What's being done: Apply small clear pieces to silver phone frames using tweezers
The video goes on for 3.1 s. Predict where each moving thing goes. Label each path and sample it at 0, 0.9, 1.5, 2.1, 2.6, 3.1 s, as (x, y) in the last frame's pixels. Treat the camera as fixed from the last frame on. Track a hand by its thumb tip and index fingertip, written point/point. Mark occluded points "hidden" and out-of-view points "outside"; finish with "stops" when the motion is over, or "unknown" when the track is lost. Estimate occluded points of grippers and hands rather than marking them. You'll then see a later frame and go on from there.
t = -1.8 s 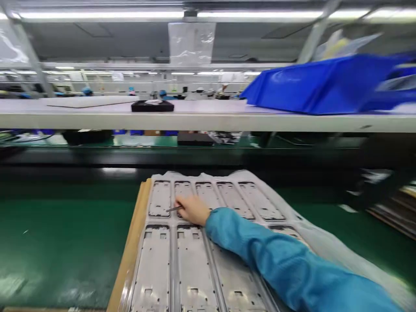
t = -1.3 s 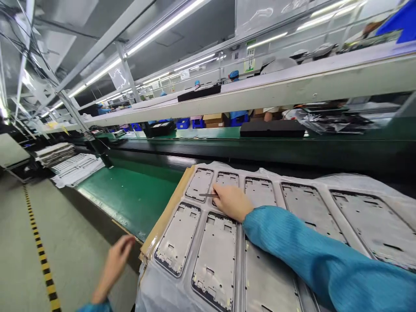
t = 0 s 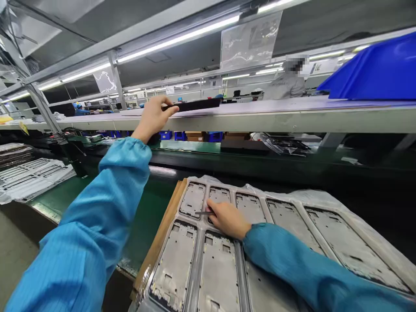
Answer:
black plastic tray: (194, 105) (234, 237) (256, 263) stops
metal tweezers: (207, 213) (311, 182) (232, 223) (241, 209) (237, 196) (239, 193)
silver phone frame: (192, 199) (192, 199) (192, 199) (196, 203) (184, 193) (202, 206)
left hand: (178, 109)/(174, 110) (195, 245)/(192, 244) (201, 202)/(199, 197) (206, 207)/(195, 185) (189, 184)/(189, 171) (231, 233)/(235, 242)
right hand: (212, 212)/(208, 213) (266, 169)/(256, 181) (242, 237)/(245, 236) (233, 220)/(242, 229) (225, 206)/(234, 203) (226, 195)/(235, 196)

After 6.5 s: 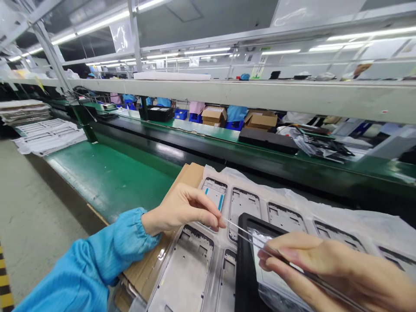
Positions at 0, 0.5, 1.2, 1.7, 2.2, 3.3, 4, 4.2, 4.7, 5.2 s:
black plastic tray: (270, 273) (270, 273) (270, 273) (270, 273) (270, 273) (270, 273) (270, 273) (270, 273) (266, 298) outside
metal tweezers: hidden hidden (247, 168) (231, 176) (229, 177) (231, 178) (231, 179) (258, 162) (297, 241) (311, 229)
left hand: (226, 226)/(216, 218) (216, 219)/(214, 214) (211, 181)/(209, 175) (208, 184)/(206, 178) (209, 184)/(210, 179) (205, 184)/(211, 181) (206, 186)/(211, 180) (207, 186)/(210, 181) (197, 178)/(205, 174) (187, 171)/(197, 169)

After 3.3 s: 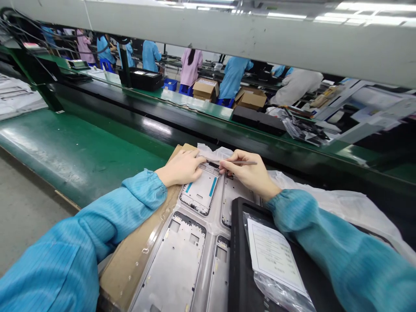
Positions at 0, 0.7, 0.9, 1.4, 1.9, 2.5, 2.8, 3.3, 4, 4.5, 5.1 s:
black plastic tray: (276, 264) (276, 264) (276, 264) (271, 304) (302, 306) (300, 303) outside stops
metal tweezers: (233, 163) (232, 164) (269, 146) (298, 232) (310, 218) (309, 221) (313, 221) (312, 223) (317, 224) stops
silver phone frame: (234, 195) (234, 195) (234, 195) (234, 195) (234, 195) (234, 195) (213, 181) (208, 163) (208, 178) stops
left hand: (199, 168)/(205, 163) (200, 169)/(205, 163) (201, 170)/(203, 163) (190, 161)/(199, 156) (178, 153)/(190, 150) (227, 177)/(226, 167) (221, 185)/(226, 168) (212, 151)/(207, 153) (261, 273)/(248, 264) (255, 260)/(242, 252) (252, 262)/(240, 261)
right hand: (219, 161)/(228, 167) (217, 161)/(229, 167) (246, 140)/(258, 148) (273, 218)/(259, 209) (289, 207)/(276, 202) (288, 210)/(274, 204) (290, 211)/(276, 203) (291, 211)/(276, 202) (292, 211)/(278, 203) stops

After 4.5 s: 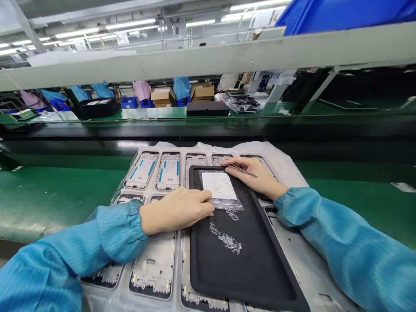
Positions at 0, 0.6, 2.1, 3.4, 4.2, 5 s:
metal tweezers: (241, 171) (242, 172) (245, 171) (240, 175) (241, 178) (248, 164)
left hand: (208, 213)/(202, 213) (206, 216)/(199, 219) (222, 211)/(222, 207) (208, 177)/(207, 180) (206, 178)/(208, 181) (198, 159)/(198, 152)
right hand: (226, 169)/(220, 168) (226, 169)/(221, 168) (226, 170)/(222, 169) (220, 178)/(225, 178) (222, 181)/(224, 181) (226, 167)/(233, 168)

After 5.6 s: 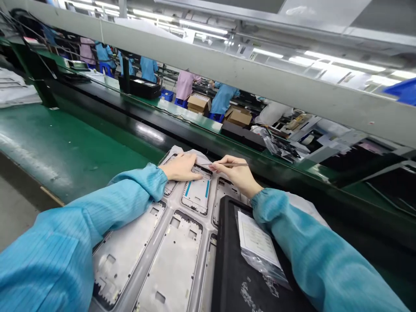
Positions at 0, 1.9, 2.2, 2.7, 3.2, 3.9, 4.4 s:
metal tweezers: (226, 165) hidden (223, 168) (232, 167) (242, 163) (223, 169) (221, 169)
left hand: (203, 177)/(197, 166) (199, 173)/(197, 172) (197, 172)/(197, 172) (196, 172)/(196, 171) (194, 172)/(195, 170) stops

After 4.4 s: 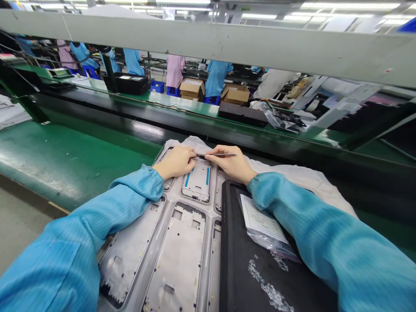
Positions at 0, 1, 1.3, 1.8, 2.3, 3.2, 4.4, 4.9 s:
left hand: (190, 161)/(195, 162) (189, 160)/(194, 159) (189, 161)/(194, 158) (189, 160)/(194, 154) (189, 161)/(194, 152) (189, 156)/(194, 157) stops

